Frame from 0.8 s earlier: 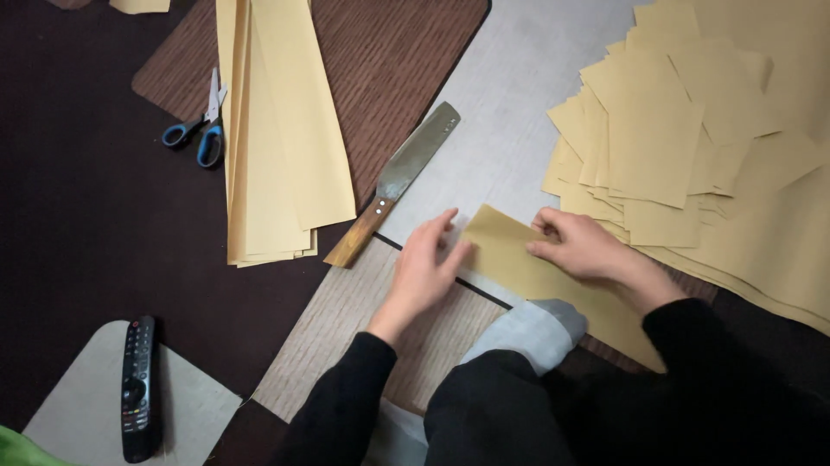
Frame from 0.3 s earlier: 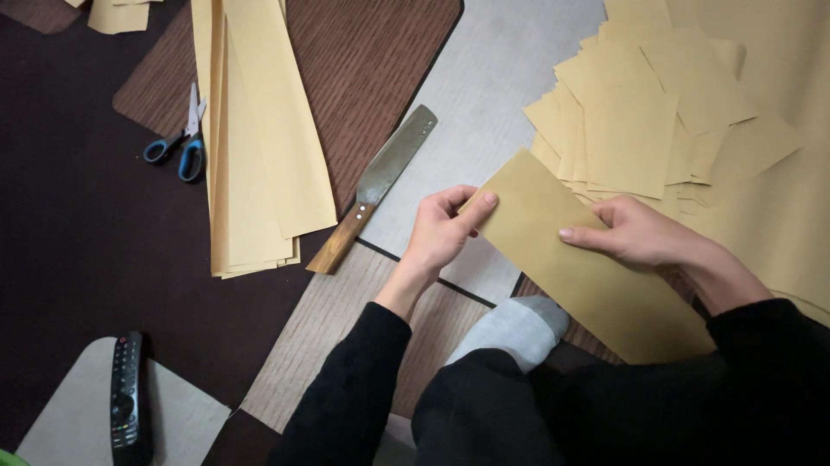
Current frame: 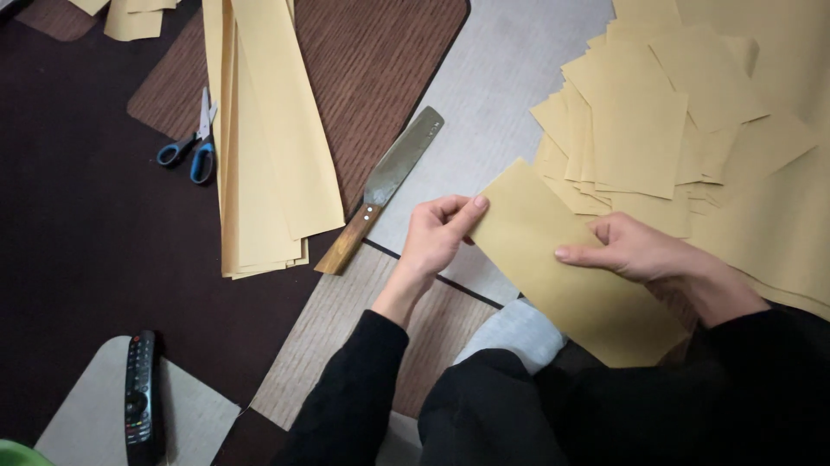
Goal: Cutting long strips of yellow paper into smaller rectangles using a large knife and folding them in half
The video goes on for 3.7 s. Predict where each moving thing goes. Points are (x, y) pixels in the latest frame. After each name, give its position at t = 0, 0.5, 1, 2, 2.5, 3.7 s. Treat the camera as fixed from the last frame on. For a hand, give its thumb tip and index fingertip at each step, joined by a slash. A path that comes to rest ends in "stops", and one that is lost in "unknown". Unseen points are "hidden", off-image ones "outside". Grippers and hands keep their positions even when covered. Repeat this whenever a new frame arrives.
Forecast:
folded yellow paper strip: (575, 265) (583, 263) (608, 252) (619, 244) (619, 244) (584, 250)
large knife with wooden handle: (384, 188) (384, 186) (403, 195) (421, 228) (421, 228) (475, 218)
left hand: (484, 198)/(490, 216) (376, 229)/(359, 201) (391, 232)/(366, 209) (402, 264)/(383, 245) (402, 263)/(382, 245) (463, 246)/(443, 229)
right hand: (557, 256)/(556, 266) (568, 243)/(567, 256) (603, 235)/(601, 256) (622, 222)/(602, 232) (623, 221)/(602, 230) (584, 237)/(574, 250)

